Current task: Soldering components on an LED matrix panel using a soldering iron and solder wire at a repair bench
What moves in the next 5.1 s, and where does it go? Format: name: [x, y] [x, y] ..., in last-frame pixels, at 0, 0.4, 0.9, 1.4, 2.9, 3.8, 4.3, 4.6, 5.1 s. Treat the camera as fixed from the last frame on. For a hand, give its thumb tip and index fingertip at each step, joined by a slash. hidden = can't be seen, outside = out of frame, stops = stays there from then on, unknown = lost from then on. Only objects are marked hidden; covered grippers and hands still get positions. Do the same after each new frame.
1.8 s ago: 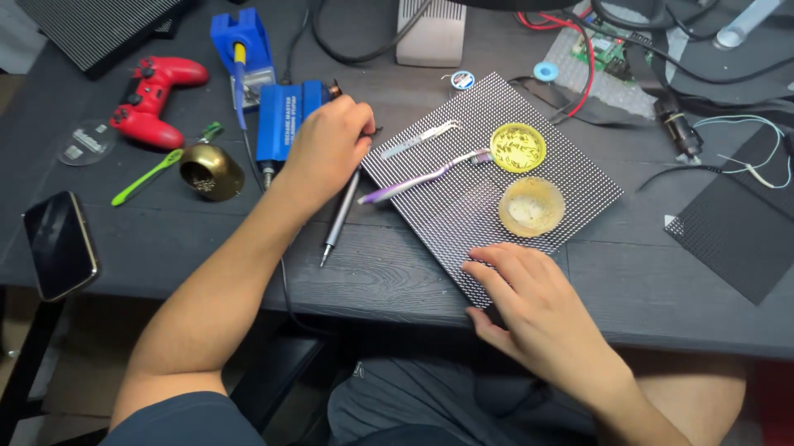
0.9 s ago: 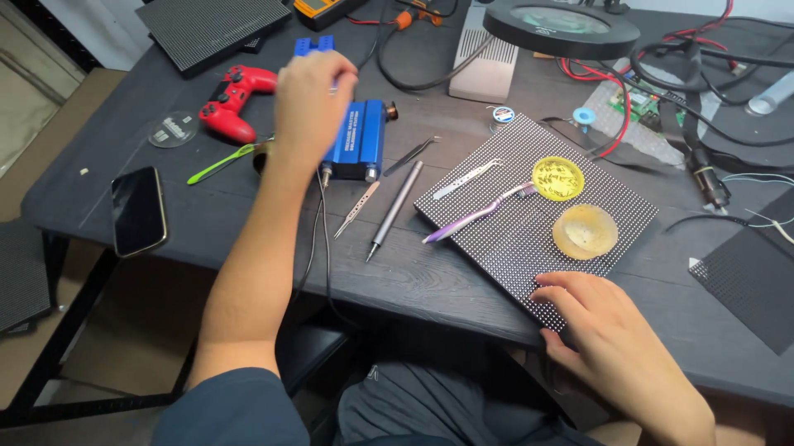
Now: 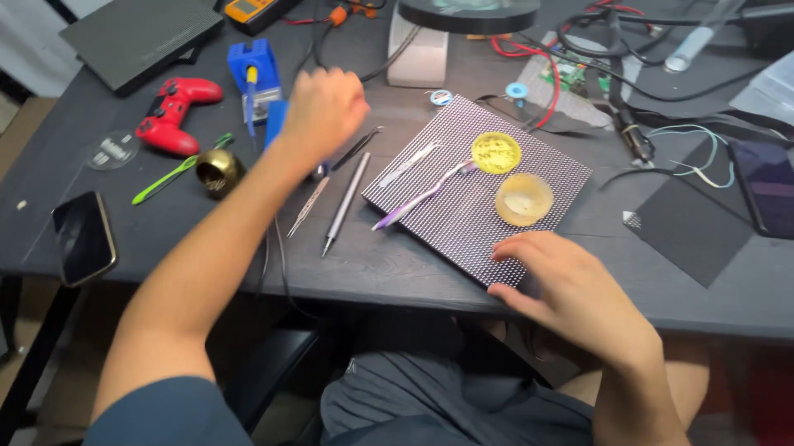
blue and yellow soldering iron: [251, 94] [251, 94] [251, 94] [251, 94] [251, 94] [251, 94] [232, 94] [119, 138] outside
purple and white toothbrush: [426, 196] [434, 186] [442, 161] stops
translucent amber flux cup: [524, 199] [524, 199] [555, 180] stops
left hand: [365, 105]/[352, 99] [425, 202]/[422, 190] [433, 170]/[434, 161] [480, 239]/[477, 205] [471, 236]/[463, 208] [216, 101]/[248, 77] [233, 103]/[240, 86] [67, 154]/[91, 142] outside
right hand: [492, 291]/[496, 260] [522, 211]/[553, 166] [545, 188]/[576, 156] [612, 168]/[619, 157] [509, 215]/[520, 208] [539, 225]/[546, 231] [534, 244]/[540, 247] [514, 248]/[519, 250] [361, 390]/[359, 367]

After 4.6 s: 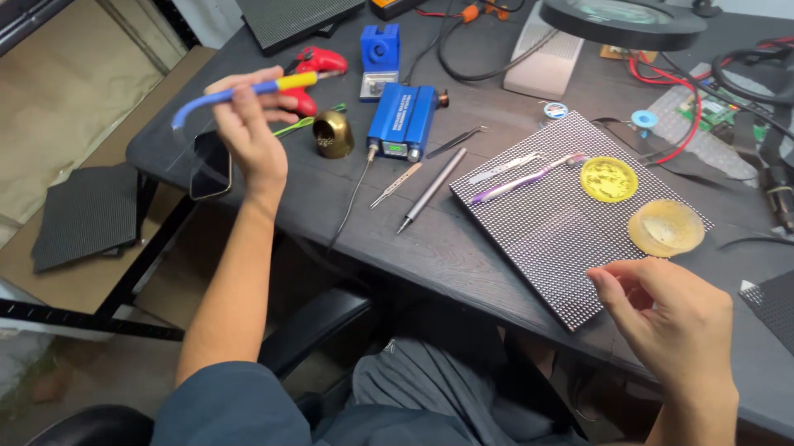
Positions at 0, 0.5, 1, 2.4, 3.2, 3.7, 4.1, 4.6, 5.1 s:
blue and yellow soldering iron: [267, 87] [155, 93] [222, 170] [285, 132] [273, 132] [288, 131] stops
left hand: [239, 87]/[255, 82] [121, 97]/[140, 86] [172, 181]/[175, 161] [259, 134]/[257, 130] [240, 126]/[243, 124] [257, 126]/[254, 128] [260, 126]/[252, 127] [249, 128]/[250, 127] [262, 128]/[257, 132]
right hand: [598, 273]/[603, 278] [406, 358]/[409, 339] [370, 306]/[388, 281] [308, 145]/[276, 116] stops

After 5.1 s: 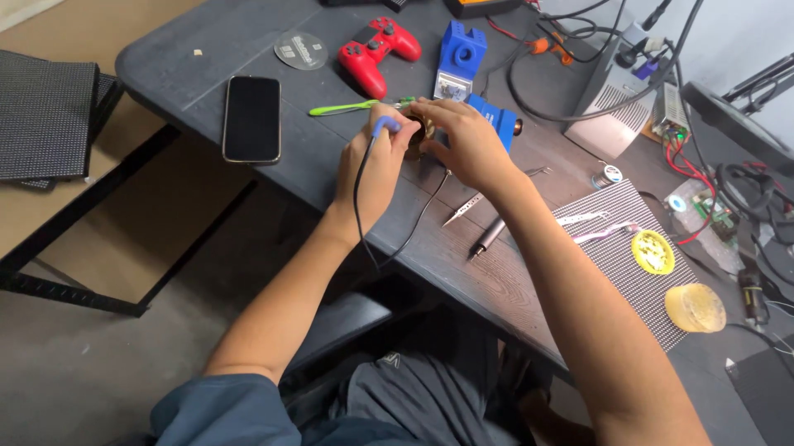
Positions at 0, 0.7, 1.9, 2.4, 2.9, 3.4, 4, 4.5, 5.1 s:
blue and yellow soldering iron: [392, 125] [359, 133] [630, 278] [637, 278] [621, 269] [632, 270] [694, 328] [672, 306] [670, 312]
blue solder wire spool with label: [609, 176] [609, 176] [609, 176] [609, 176] [608, 171] [665, 294] [673, 380] [664, 369] [667, 379]
left hand: [413, 128]/[402, 130] [381, 120]/[386, 119] [650, 277]/[655, 268] [639, 290]/[644, 281] [627, 282]/[633, 273] [648, 297]/[658, 281] [707, 357]/[707, 352] [696, 332]/[684, 335] [691, 338]/[684, 338]
right hand: [427, 150]/[408, 110] [426, 150]/[411, 107] [750, 320]/[765, 308] [758, 233]/[765, 218] [612, 169]/[620, 162] [685, 287]/[696, 275] [704, 380]/[708, 352] [685, 367]/[694, 342] [688, 376]/[699, 356]

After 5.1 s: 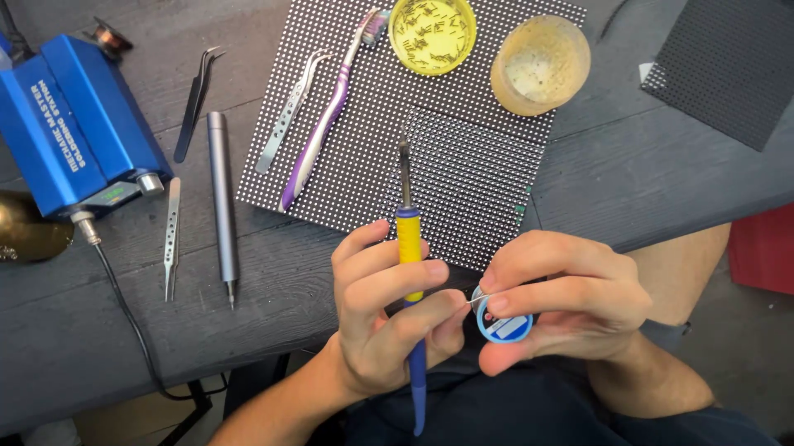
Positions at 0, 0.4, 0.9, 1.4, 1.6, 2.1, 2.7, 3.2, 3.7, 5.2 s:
blue and yellow soldering iron: [412, 279] [423, 264] [380, 270] [422, 266] [428, 270] [427, 273] [432, 272] stops
blue solder wire spool with label: [502, 316] [594, 246] [581, 253] [571, 256] [574, 258] [565, 260] [560, 264] stops
left hand: [454, 315]/[457, 301] [433, 302]/[399, 299] [318, 289]/[337, 252] [370, 292]/[375, 279] [373, 293]/[377, 281] [364, 287]/[374, 278] [371, 286]/[380, 277] [376, 284]/[385, 276] [380, 282]/[385, 277] [372, 288]/[382, 277]
right hand: [489, 364]/[496, 305] [569, 278]/[631, 228] [553, 271]/[603, 245] [545, 272]/[586, 248] [547, 274]/[590, 251] [531, 284]/[582, 250] [525, 287]/[577, 252] stops

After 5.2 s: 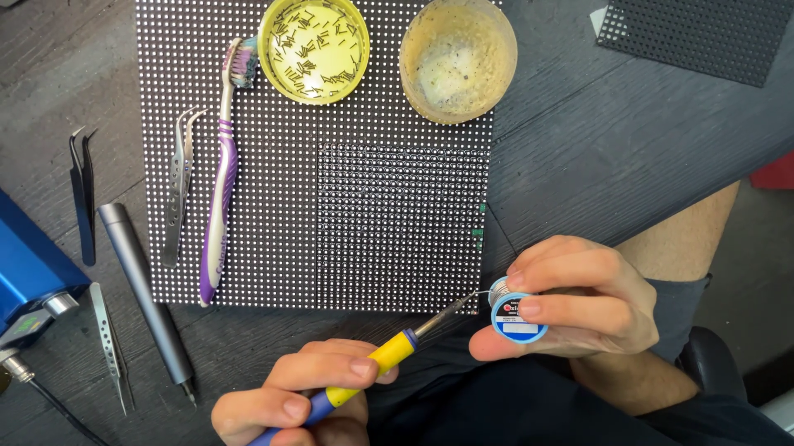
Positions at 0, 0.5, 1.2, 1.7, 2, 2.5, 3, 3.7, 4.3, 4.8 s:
blue and yellow soldering iron: [357, 379] [358, 379] [356, 381] [347, 389] [366, 394] [403, 443] [381, 433] [332, 412] outside [392, 414]
blue solder wire spool with label: [517, 313] [517, 314] [514, 313] [527, 317] [535, 355] outside outside [547, 334] [508, 347] [535, 281]
left hand: outside/[289, 412] outside/[289, 412] outside/[289, 414] outside/[286, 430] [387, 440]/[389, 423] outside outside [369, 421]/outside outside outside
right hand: [478, 347]/[531, 309] [474, 347]/[527, 307] [469, 345]/[528, 308] [485, 354]/[543, 310] [520, 417]/[543, 337] outside outside [518, 345]/[542, 317] [502, 373]/[501, 343] [512, 304]/[548, 268]

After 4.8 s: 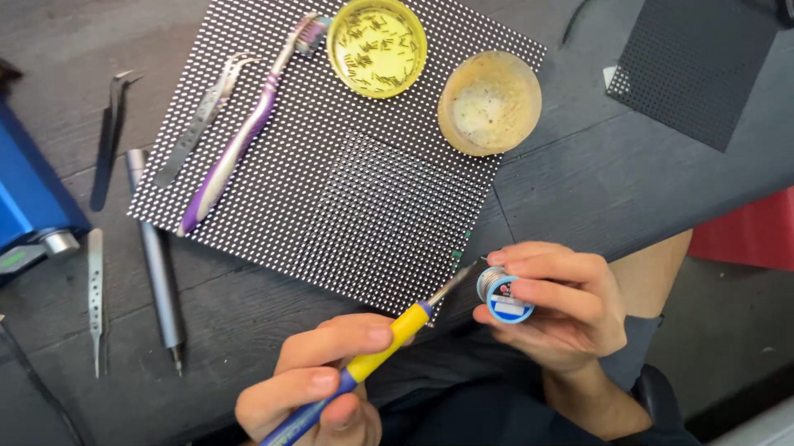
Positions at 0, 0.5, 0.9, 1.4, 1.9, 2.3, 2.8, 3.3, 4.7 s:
blue and yellow soldering iron: [372, 357] [381, 323] [391, 327] [401, 322] [406, 319] stops
left hand: [334, 410]/[323, 383] [351, 362]/[338, 350] [352, 360]/[340, 346] [362, 354]/[346, 346] [367, 353]/[356, 344] [367, 353]/[356, 344] [365, 353]/[358, 342] [369, 350]/[359, 345] [372, 355]/[361, 345]

